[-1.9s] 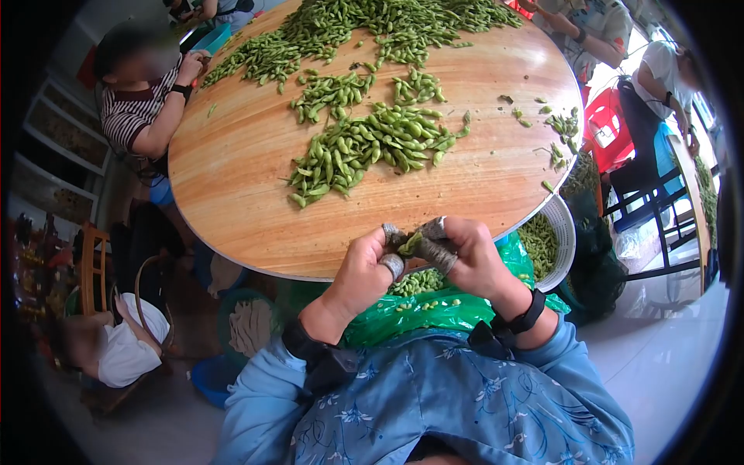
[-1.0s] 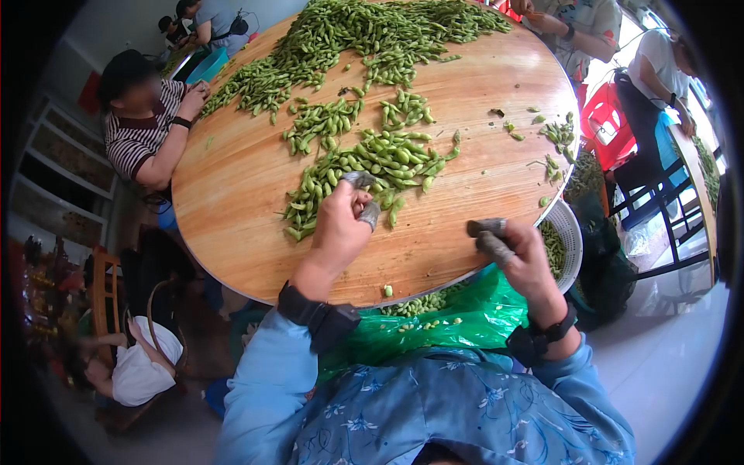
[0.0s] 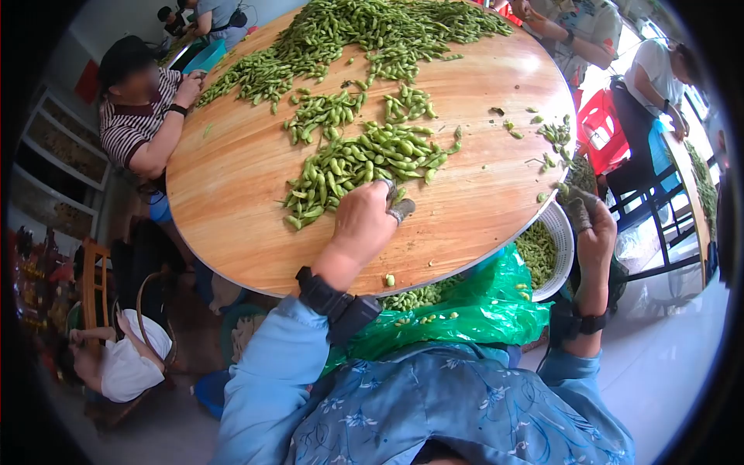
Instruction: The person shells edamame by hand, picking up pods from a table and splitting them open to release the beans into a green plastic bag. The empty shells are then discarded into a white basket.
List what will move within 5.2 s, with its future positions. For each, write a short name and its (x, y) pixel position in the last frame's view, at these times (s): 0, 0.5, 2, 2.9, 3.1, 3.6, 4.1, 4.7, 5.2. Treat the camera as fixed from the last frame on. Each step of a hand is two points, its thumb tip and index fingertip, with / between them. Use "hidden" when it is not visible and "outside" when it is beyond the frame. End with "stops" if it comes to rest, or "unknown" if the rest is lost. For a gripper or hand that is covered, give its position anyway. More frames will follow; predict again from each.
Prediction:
green edamame pod: (398, 195) (383, 205) (425, 251) (421, 249) (420, 249) (407, 263) (425, 268) hidden hidden
green edamame pod: hidden hidden (387, 187) (387, 187) (387, 187) (387, 187) (387, 187) (376, 207) (395, 213)
left hand: (403, 199)/(389, 198) (389, 210)/(384, 203) (396, 278)/(404, 267) (407, 273)/(411, 264) (405, 260)/(411, 264) (402, 273)/(409, 263) (414, 279)/(417, 269) (378, 216)/(375, 208) (397, 220)/(394, 216)
right hand: (574, 203)/(573, 191) (439, 244)/(433, 223) (438, 261)/(425, 260) (428, 260)/(421, 261) (427, 264)/(422, 265) (429, 285)/(431, 275) (449, 277)/(452, 268) (580, 224)/(580, 211) (446, 238)/(435, 228)

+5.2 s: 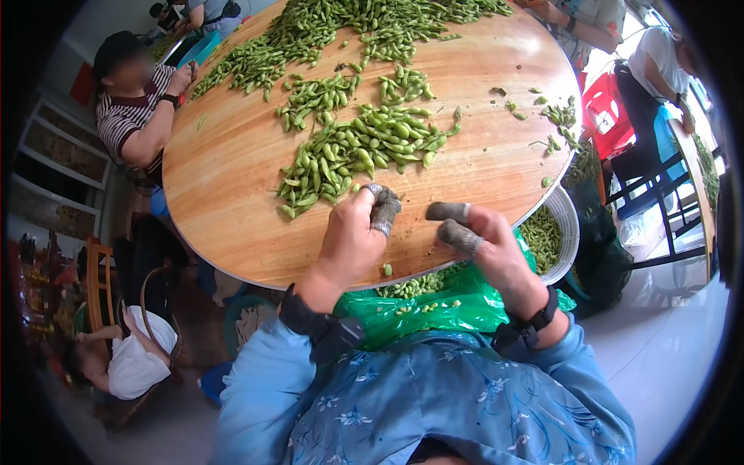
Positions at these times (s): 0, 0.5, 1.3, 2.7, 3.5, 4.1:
green edamame pod: (389, 200) (408, 229) (409, 241) (400, 228) hidden hidden
left hand: (393, 207)/(390, 203) (398, 241)/(396, 225) (403, 248)/(400, 238) (395, 238)/(398, 234) (394, 291)/(406, 279) (373, 214)/(367, 208)
right hand: (445, 226)/(433, 215) (431, 234)/(421, 227) (423, 242)/(418, 241) (411, 235)/(409, 237) (551, 187)/(549, 173) (525, 152)/(524, 150)

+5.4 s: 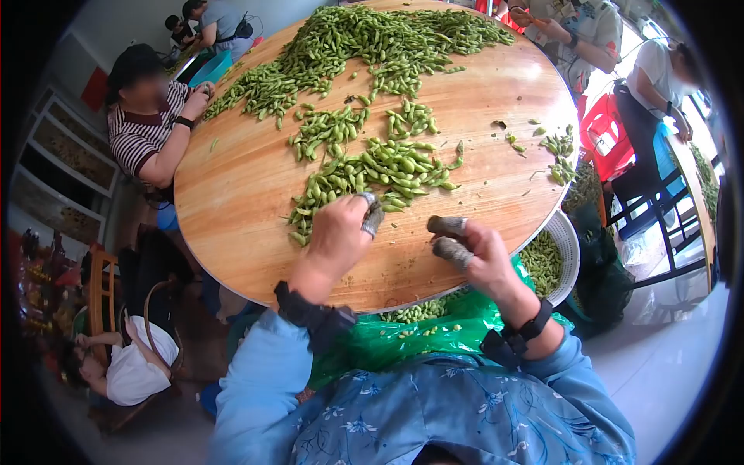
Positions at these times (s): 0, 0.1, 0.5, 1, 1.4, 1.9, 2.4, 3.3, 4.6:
green edamame pod: (377, 207) (402, 229) (405, 260) (419, 264) (425, 267) (412, 263) (415, 265) (419, 263) (403, 267)
left hand: (377, 216)/(370, 207) (388, 237)/(383, 229) (399, 275)/(402, 269) (408, 282)/(404, 269) (404, 288)/(406, 274) (398, 275)/(401, 276) (403, 277)/(401, 265) (409, 282)/(412, 267) (399, 276)/(402, 275)
right hand: (439, 243)/(433, 225) (423, 242)/(415, 227) (417, 262)/(407, 246) (444, 268)/(430, 261) (441, 271)/(431, 269) (426, 265)/(421, 265) (424, 274)/(423, 272) (432, 264)/(428, 262) (414, 272)/(408, 262)

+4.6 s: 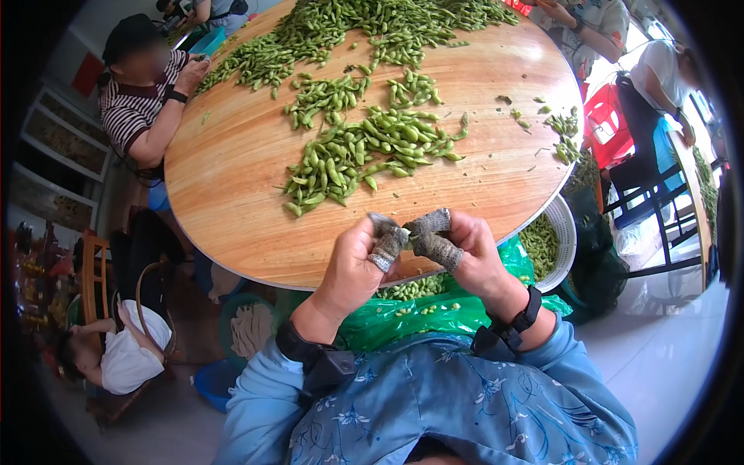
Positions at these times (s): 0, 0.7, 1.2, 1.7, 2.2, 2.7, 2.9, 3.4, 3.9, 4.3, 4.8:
green edamame pod: (409, 237) (408, 245) (411, 251) (406, 246) (407, 254) (398, 237) (399, 235) (421, 228) (406, 239) (403, 232) (586, 178)
left hand: (404, 247)/(407, 246) (402, 244)/(399, 243) (396, 242)/(397, 244) (393, 234)/(393, 237) (398, 245)/(395, 242) (398, 242)/(396, 232) (398, 238)/(396, 225) (396, 244)/(394, 226) (402, 247)/(399, 232) (399, 240)/(395, 227) (435, 281)/(441, 271)
right hand: (422, 243)/(414, 232) (421, 247)/(408, 236) (423, 245)/(409, 240) (418, 240)/(406, 235) (417, 244)/(408, 242) (421, 254)/(419, 240) (417, 246)/(413, 232) (426, 220)/(423, 215) (421, 248)/(415, 229) (413, 240)/(408, 235) (591, 186)/(588, 174)

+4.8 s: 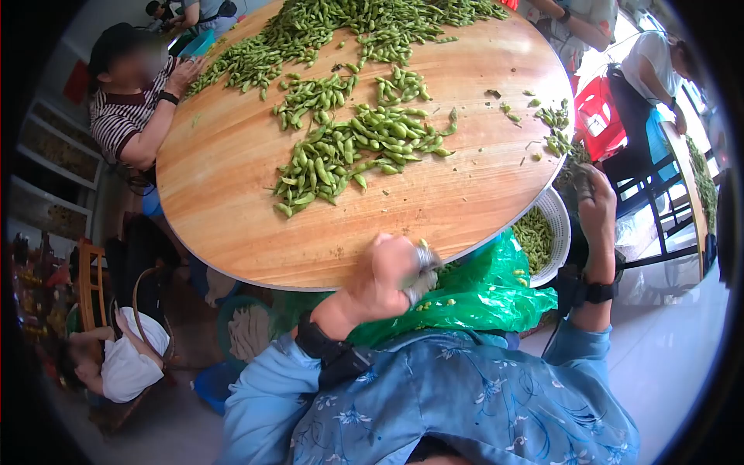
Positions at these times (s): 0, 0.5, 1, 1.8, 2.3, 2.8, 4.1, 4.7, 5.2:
green edamame pod: (389, 169) (392, 169) (405, 214) (406, 231) (402, 235) (407, 244) (397, 237) (398, 233) (394, 241)
left hand: (427, 277)/(432, 267) (381, 174)/(383, 172) (401, 227)/(398, 215) (397, 246)/(396, 229) (399, 243)/(399, 232) (400, 250)/(400, 250) (397, 241)/(394, 228) (388, 236)/(389, 230) (400, 251)/(405, 236)
right hand: (583, 178)/(580, 166) (551, 190)/(543, 188) (426, 226)/(416, 220) (417, 231)/(413, 231) (418, 241)/(412, 236) (420, 246)/(410, 239) (409, 250)/(414, 243) (410, 249)/(410, 244) (410, 262)/(413, 255)

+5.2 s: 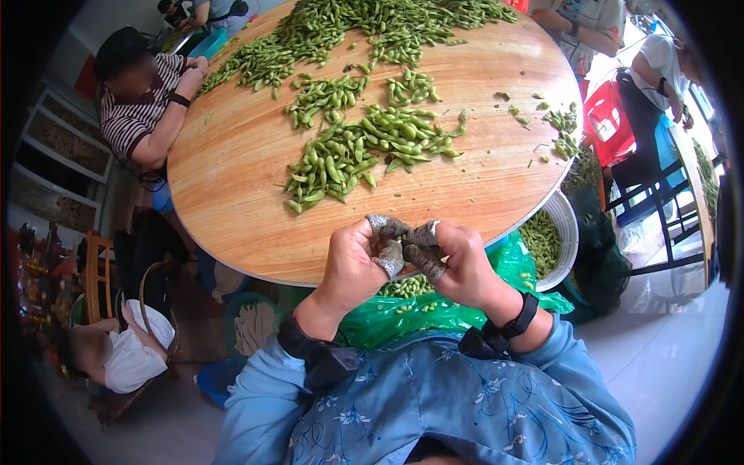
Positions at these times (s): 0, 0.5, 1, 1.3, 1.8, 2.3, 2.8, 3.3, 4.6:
green edamame pod: (401, 238) (406, 240) (418, 235) (415, 236) (403, 234) (555, 183) hidden hidden hidden
green edamame pod: (370, 178) (370, 178) (370, 178) (370, 178) (370, 178) (370, 178) (371, 179) (401, 214) (419, 232)
left hand: (407, 249)/(412, 233) (395, 241)/(403, 230) (402, 234)/(404, 230) (407, 245)/(405, 238) (406, 237)/(402, 226) (416, 296)/(423, 287) (361, 182)/(361, 181) (395, 214)/(396, 218) (407, 251)/(409, 230)
right hand: (416, 260)/(419, 253) (421, 239)/(414, 241) (432, 235)/(421, 218) (426, 239)/(416, 235) (424, 242)/(420, 236) (554, 192)/(558, 177) (427, 279)/(422, 269) (441, 227)/(427, 214) (432, 238)/(426, 233)

